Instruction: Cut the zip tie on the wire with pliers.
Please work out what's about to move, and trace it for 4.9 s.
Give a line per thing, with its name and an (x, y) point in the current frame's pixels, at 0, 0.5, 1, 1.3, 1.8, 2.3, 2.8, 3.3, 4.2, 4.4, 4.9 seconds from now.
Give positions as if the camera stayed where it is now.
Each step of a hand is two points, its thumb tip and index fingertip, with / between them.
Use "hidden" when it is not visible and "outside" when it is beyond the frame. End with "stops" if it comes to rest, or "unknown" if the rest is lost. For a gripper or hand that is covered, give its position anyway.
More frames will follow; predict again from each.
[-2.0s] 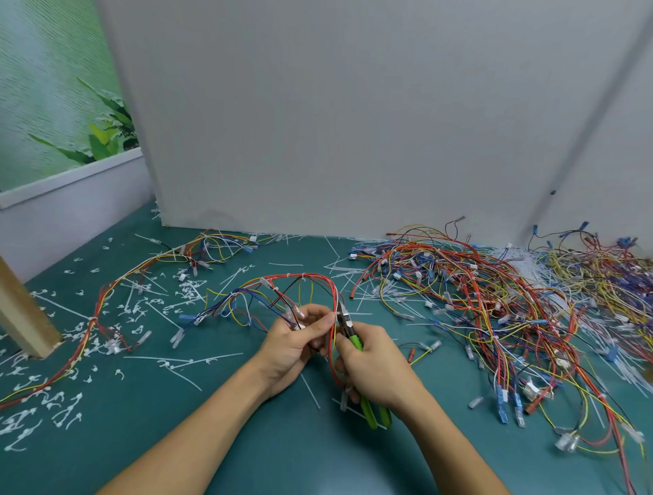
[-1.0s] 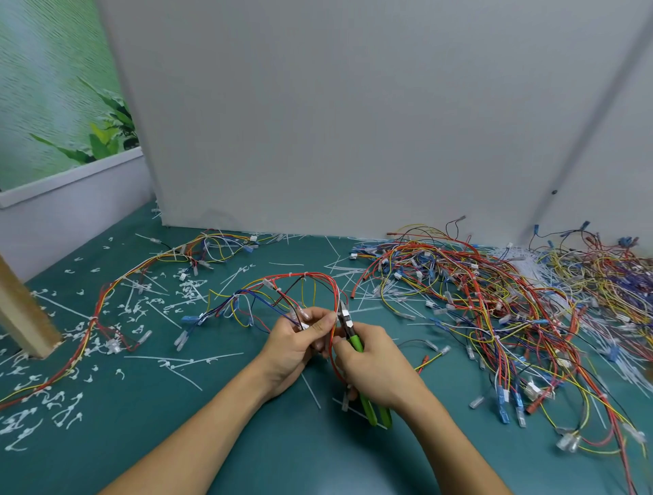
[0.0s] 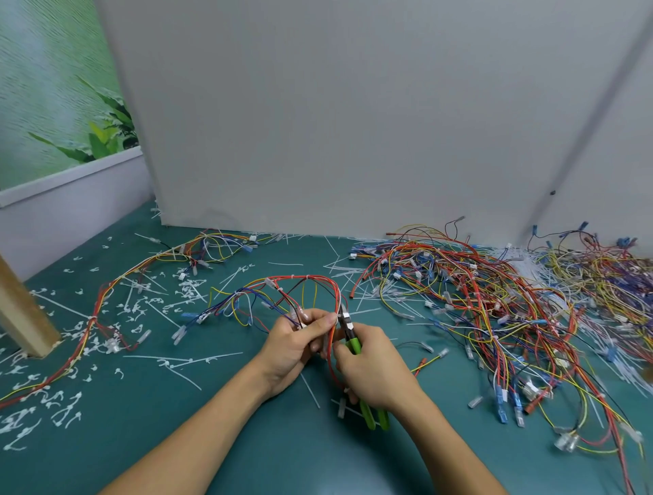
right hand: (340, 344)/(327, 351) (339, 348)/(325, 352) (334, 348)/(326, 352) (342, 346)/(330, 355) (340, 348)/(327, 357) (329, 346)/(328, 354) (325, 338)/(328, 350) stops

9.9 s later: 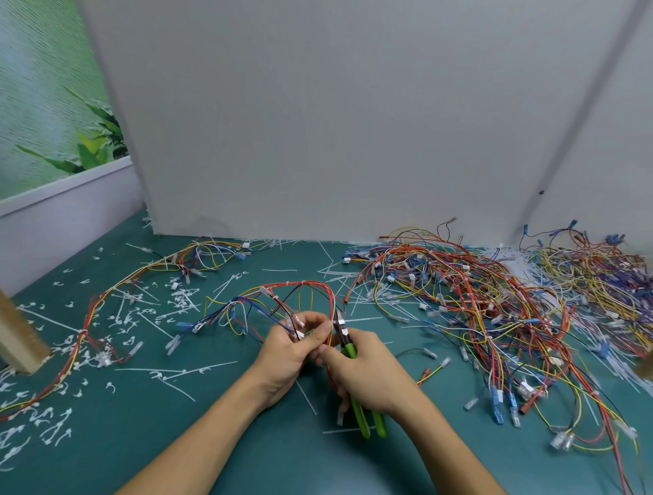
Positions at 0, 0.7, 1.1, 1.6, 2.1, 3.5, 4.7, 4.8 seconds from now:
green-handled cutting pliers: (355, 365) (354, 366) (354, 366) (356, 366) (353, 365) (381, 343) (427, 317) (413, 317)
multicolored wire harness: (296, 303) (295, 304) (294, 304) (293, 302) (290, 301) (286, 298) stops
left hand: (330, 327)/(329, 327) (328, 325)/(330, 326) (327, 324)/(331, 327) (328, 325)/(330, 324) (324, 321)/(328, 321) (315, 313)/(316, 311) (299, 303)/(302, 303) (298, 302)/(302, 304)
right hand: (322, 347)/(324, 357) (317, 349)/(324, 359) (323, 345)/(322, 358) (319, 342)/(325, 359) (313, 348)/(320, 358) (352, 309)/(351, 318) (404, 291)/(404, 293) (382, 300)/(383, 304)

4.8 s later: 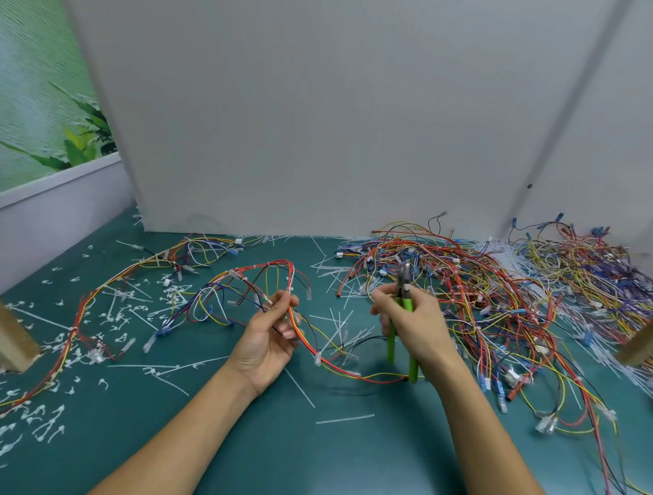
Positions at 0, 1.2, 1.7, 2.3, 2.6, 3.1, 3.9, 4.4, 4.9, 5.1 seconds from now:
green-handled cutting pliers: (404, 309) (391, 308) (387, 314) (367, 325) (366, 326) (367, 324) (374, 320) (386, 327) stops
multicolored wire harness: (276, 292) (297, 303) (301, 304) (297, 305) (298, 305) (298, 304) (297, 302) (301, 312) stops
white zip tie: hidden (349, 297) (343, 311) (329, 318) (327, 321) (330, 324) (335, 326) (354, 381) (355, 376) (358, 367)
left hand: (291, 296)/(295, 298) (324, 313)/(330, 310) (335, 320)/(349, 320) (330, 325)/(330, 322) (329, 328)/(329, 323) (333, 332)/(331, 322) (336, 335)/(332, 327) (328, 376)/(328, 375) (329, 374)/(329, 374) (335, 366)/(337, 366)
right hand: (373, 292)/(375, 297) (360, 293)/(363, 291) (353, 297)/(359, 294) (332, 313)/(336, 319) (328, 315)/(336, 316) (331, 320)/(351, 316) (341, 314)/(361, 310) (364, 308)/(364, 300) (362, 311)/(360, 304) (367, 306)/(364, 299)

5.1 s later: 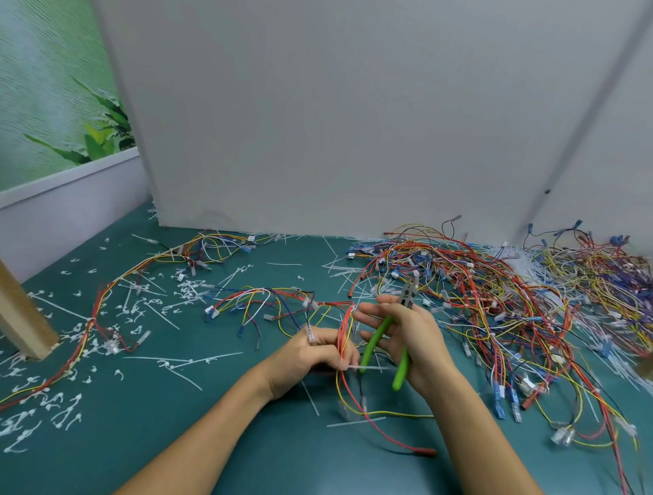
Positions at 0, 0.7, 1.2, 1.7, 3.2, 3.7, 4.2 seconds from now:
green-handled cutting pliers: (395, 331) (410, 309) (370, 335) (358, 342) (353, 339) stops
multicolored wire harness: (313, 311) (298, 302) (292, 298) (294, 297) stops
white zip tie: (371, 368) (343, 321) hidden hidden hidden hidden (322, 350)
left hand: (348, 367)/(350, 367) (322, 306)/(321, 311) (315, 300)/(318, 302) (319, 302)/(325, 293) (320, 304)/(336, 294) (330, 305)/(333, 309) (325, 311)/(324, 309)
right hand: (380, 308)/(377, 300) (401, 287)/(394, 295) (355, 343)/(345, 335) (348, 355)/(341, 347) (347, 359)/(336, 354) (348, 364)/(325, 348) (351, 355)/(331, 338)

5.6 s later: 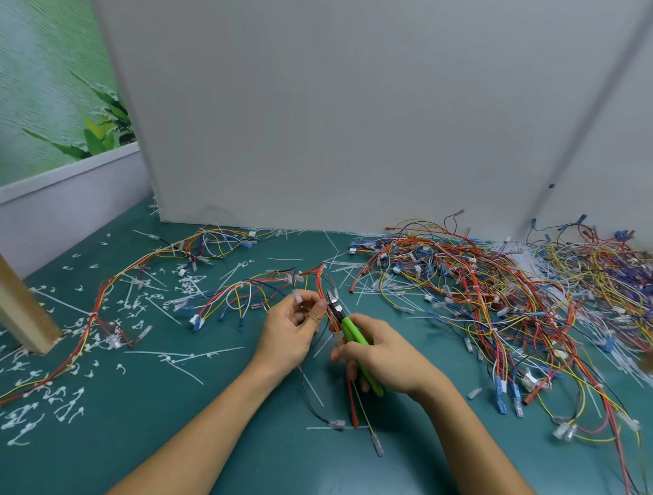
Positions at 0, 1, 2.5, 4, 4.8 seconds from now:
left hand: (323, 303)/(321, 304) (325, 305)/(322, 307) (322, 301)/(323, 311) (321, 301)/(323, 317) (323, 300)/(323, 320)
right hand: (340, 352)/(334, 340) (344, 348)/(341, 342) (335, 339)/(336, 341) (336, 336)/(338, 341) (331, 338)/(335, 344)

